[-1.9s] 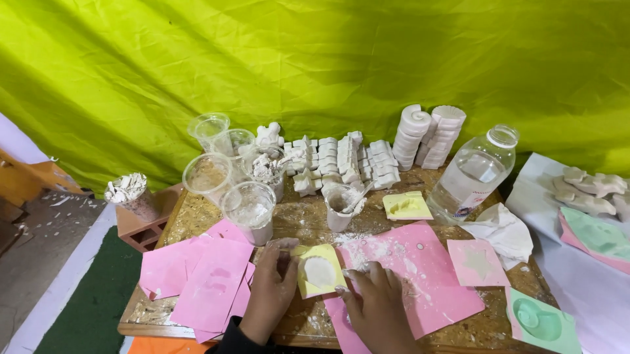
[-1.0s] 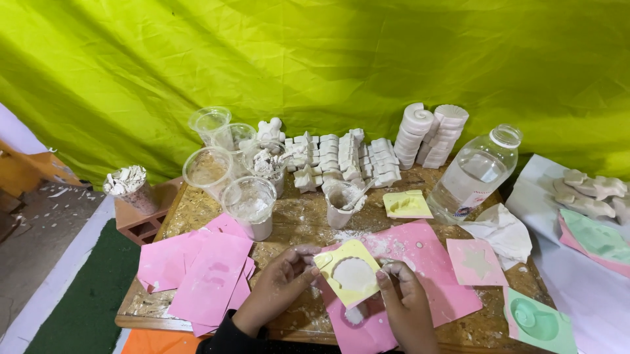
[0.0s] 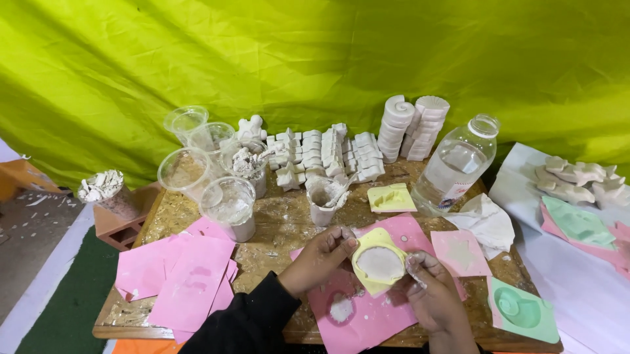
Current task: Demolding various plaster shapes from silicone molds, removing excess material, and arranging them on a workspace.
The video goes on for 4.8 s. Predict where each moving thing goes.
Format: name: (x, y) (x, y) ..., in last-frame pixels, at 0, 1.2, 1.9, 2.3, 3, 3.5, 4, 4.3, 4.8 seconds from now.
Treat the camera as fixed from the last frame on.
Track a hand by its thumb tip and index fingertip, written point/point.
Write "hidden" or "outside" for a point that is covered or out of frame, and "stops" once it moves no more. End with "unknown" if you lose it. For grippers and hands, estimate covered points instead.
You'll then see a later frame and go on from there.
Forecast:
yellow silicone shell mold: (378, 262) (380, 256) (374, 255) (365, 253) (359, 258) (365, 271) stops
white plaster scallop shell: (379, 263) (383, 267) (382, 265) (372, 270) (399, 254) (387, 261) (381, 262) (384, 264) (385, 266)
left hand: (355, 240)/(346, 253) (360, 242)/(360, 250) (353, 240)/(354, 249) (347, 233)/(349, 244) (346, 230)/(342, 235) (380, 278)/(377, 244) (382, 273)/(381, 259) (383, 275)/(386, 259) (384, 277)/(386, 262)
right hand: (409, 263)/(405, 256) (391, 271)/(401, 241) (389, 273)/(392, 247) (389, 275)/(391, 255) (405, 262)/(418, 243) (403, 263)/(403, 251) (401, 274)/(400, 253) (407, 265)/(404, 255) (404, 273)/(395, 259)

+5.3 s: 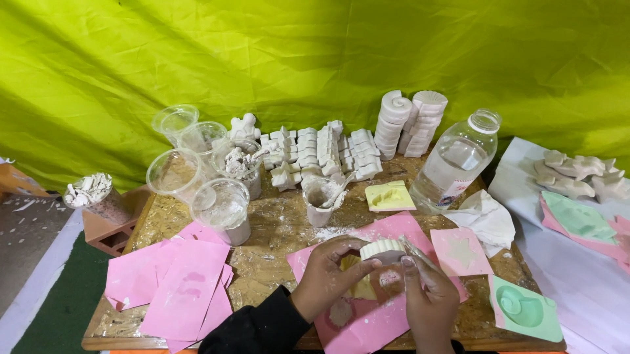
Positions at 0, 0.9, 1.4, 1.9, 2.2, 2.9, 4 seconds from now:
white plaster scallop shell: (383, 252) (383, 265) (388, 274) (388, 272) (382, 258) (388, 253) (379, 253)
left hand: (376, 263)/(366, 256) (382, 272)/(384, 241) (385, 280)/(386, 244) (381, 270)/(380, 242) (374, 259)/(369, 234) (357, 246)/(381, 237) (366, 255)/(379, 232)
right hand: (408, 265)/(409, 250) (404, 264)/(405, 259) (407, 268)/(401, 252) (416, 257)/(400, 247) (402, 263)/(390, 261) (396, 272)/(403, 258) (377, 276)/(398, 256)

